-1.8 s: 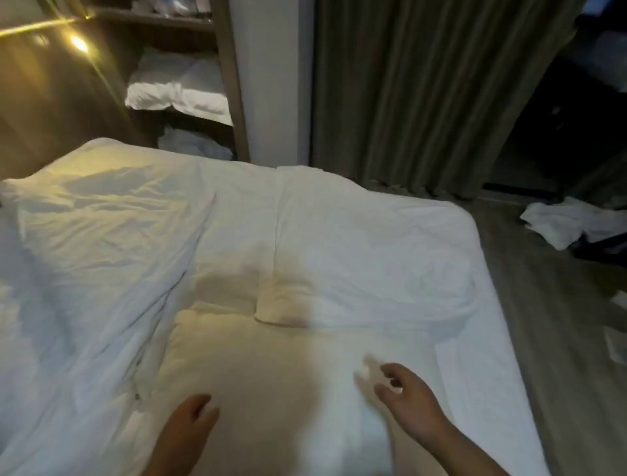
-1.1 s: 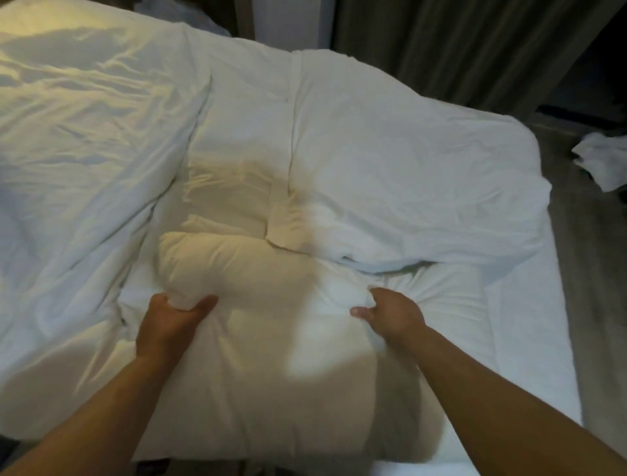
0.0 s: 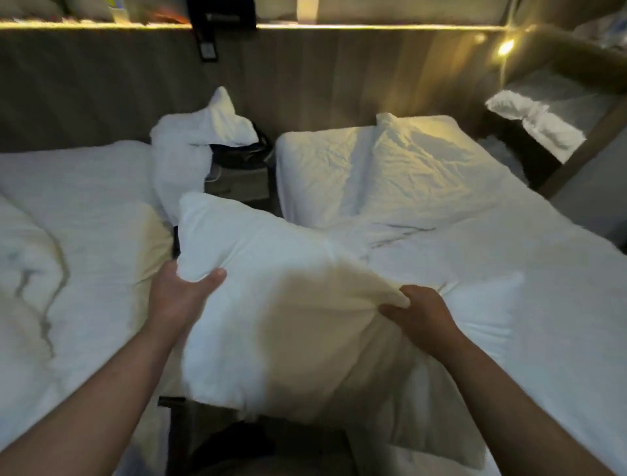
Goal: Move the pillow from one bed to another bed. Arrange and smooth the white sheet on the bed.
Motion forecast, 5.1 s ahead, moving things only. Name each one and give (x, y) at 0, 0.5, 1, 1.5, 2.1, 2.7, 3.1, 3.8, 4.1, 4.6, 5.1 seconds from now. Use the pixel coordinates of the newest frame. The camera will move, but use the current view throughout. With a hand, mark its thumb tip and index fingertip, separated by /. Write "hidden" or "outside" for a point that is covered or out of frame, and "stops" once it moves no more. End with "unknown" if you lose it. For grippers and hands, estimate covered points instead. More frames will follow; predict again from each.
white pillow: (328, 329) (112, 350) outside outside outside outside outside outside outside hidden hidden
left hand: (224, 271)/(207, 266) outside outside outside outside outside (57, 418)/(59, 418) (209, 329)/(208, 331) (237, 301)/(236, 301) (298, 263)/(298, 263) (353, 261)/(354, 260)
right hand: (381, 307)/(401, 314) (147, 289)/(157, 283) outside outside outside (59, 342)/(65, 339) (211, 335)/(215, 339) (344, 349)/(342, 349) (358, 352)/(357, 354) (366, 354)/(365, 356) (415, 356)/(412, 359)

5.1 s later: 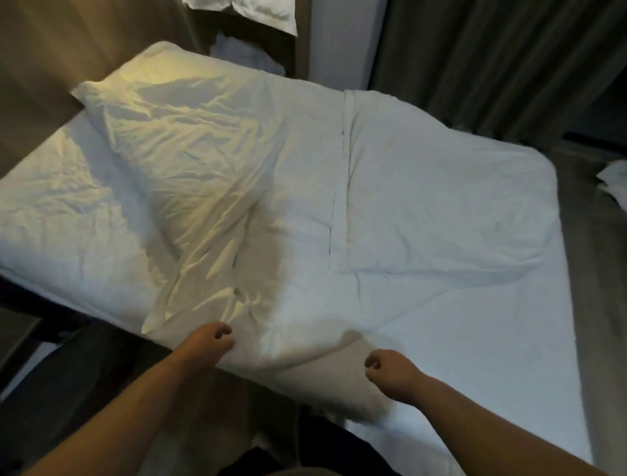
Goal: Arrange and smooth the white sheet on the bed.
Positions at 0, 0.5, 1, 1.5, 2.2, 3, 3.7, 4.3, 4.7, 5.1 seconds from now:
white duvet sheet: (299, 201) (299, 201) (299, 201) (324, 197) (341, 189) (411, 190) (412, 182) (440, 162) (474, 144) (491, 159)
left hand: (230, 341)/(229, 334) (283, 297)/(280, 291) (340, 264)/(332, 259) (366, 251)/(367, 255) (415, 227)/(424, 226) (522, 203)/(497, 213) (506, 194)/(470, 198) (534, 150)/(513, 150) (572, 130)/(556, 126) (576, 154)/(561, 155)
right hand: (370, 368)/(366, 367) (381, 320)/(376, 316) (394, 278)/(393, 262) (412, 276)/(408, 255) (433, 228)/(435, 237) (542, 205)/(541, 208) (546, 167)/(540, 165) (553, 138)/(547, 128) (590, 122)/(588, 117) (593, 139)/(596, 135)

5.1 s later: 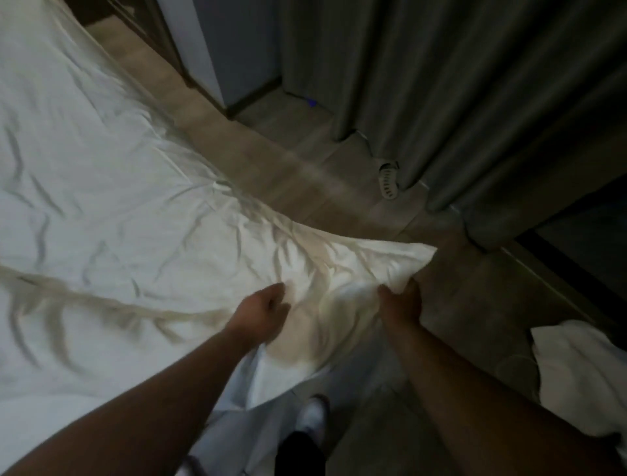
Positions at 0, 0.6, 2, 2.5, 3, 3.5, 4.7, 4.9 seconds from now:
white duvet sheet: (127, 236) outside outside outside outside outside outside outside
left hand: (289, 304)/(285, 289) (153, 312)/(154, 306) outside outside outside outside outside outside
right hand: (382, 287)/(413, 280) (231, 316)/(257, 289) outside outside outside outside outside outside

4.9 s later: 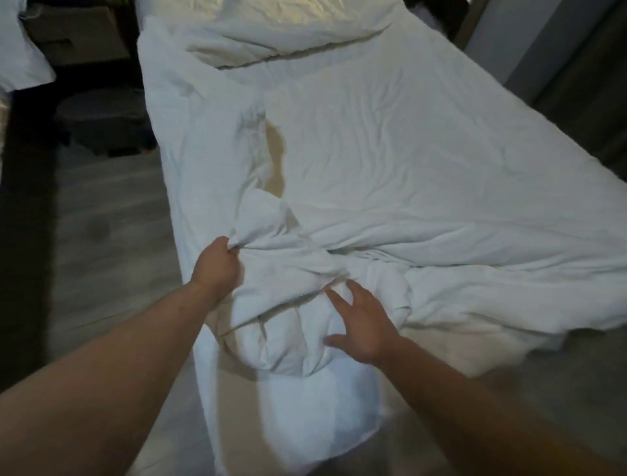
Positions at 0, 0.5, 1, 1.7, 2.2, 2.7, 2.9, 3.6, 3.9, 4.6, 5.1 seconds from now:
white duvet sheet: (348, 167) (293, 194) (246, 249) (273, 283) (381, 184) stops
left hand: (229, 245)/(228, 251) (118, 312)/(128, 313) (71, 431)/(86, 415) (216, 443)/(195, 454) outside outside outside outside outside (3, 38)/(7, 45) (121, 18)/(119, 13)
right hand: (325, 337)/(330, 292) (292, 383)/(315, 371) (285, 459)/(312, 427) outside outside outside outside (91, 188)/(102, 196) (92, 124)/(102, 135) (143, 50)/(152, 60) (225, 36)/(230, 46)

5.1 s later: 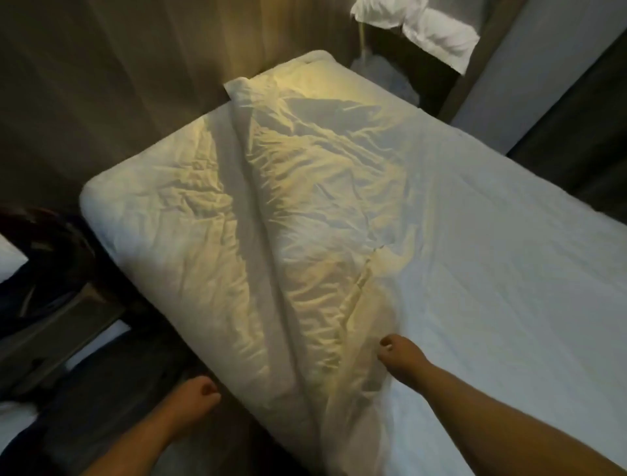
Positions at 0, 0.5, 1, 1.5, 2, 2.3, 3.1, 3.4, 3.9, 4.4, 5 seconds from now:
white duvet sheet: (446, 250) (424, 231) (398, 225) (386, 214) (342, 192) (309, 203) (300, 214) (295, 212) (303, 213) (317, 220) (335, 250)
left hand: (218, 400)/(217, 401) (338, 244)/(331, 218) (331, 195)/(325, 193) (294, 193)/(293, 193) (156, 196)/(158, 192) (71, 211)/(79, 206) (44, 215)/(36, 223) (97, 230)/(94, 200) (100, 249)/(101, 237) (150, 290)/(144, 296) (126, 256)/(143, 250)
right hand: (380, 353)/(380, 353) (391, 231)/(409, 230) (347, 215)/(342, 203) (287, 256)/(284, 240) (192, 199)/(213, 190) (114, 223)/(129, 198) (177, 273)/(189, 255) (171, 272)/(186, 250) (177, 273)/(200, 247) (180, 280)/(195, 256) (130, 358)/(177, 318)

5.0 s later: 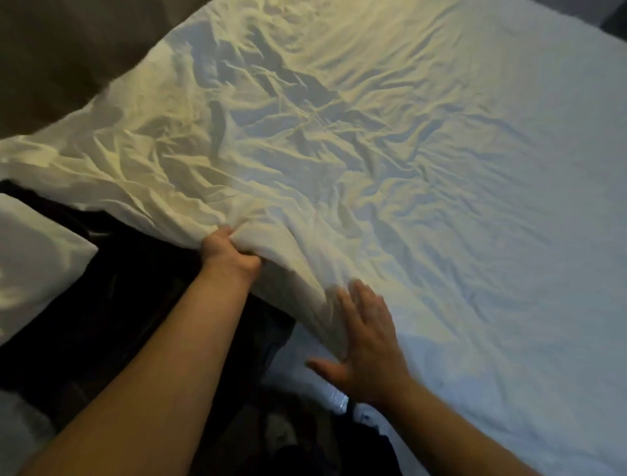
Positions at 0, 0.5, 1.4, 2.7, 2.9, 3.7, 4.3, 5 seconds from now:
white duvet sheet: (421, 186) (491, 218) (593, 283) outside outside outside outside (617, 116)
left hand: (242, 220)/(256, 209) (311, 242)/(325, 241) (443, 348)/(453, 335) (555, 304)/(537, 296) (583, 275)/(547, 255) (591, 129)/(579, 123) (561, 103)/(547, 97) (525, 132)/(509, 131)
right hand: (310, 354)/(338, 291) (393, 342)/(385, 344) (464, 446)/(481, 405) outside outside outside outside (626, 167)/(615, 182)

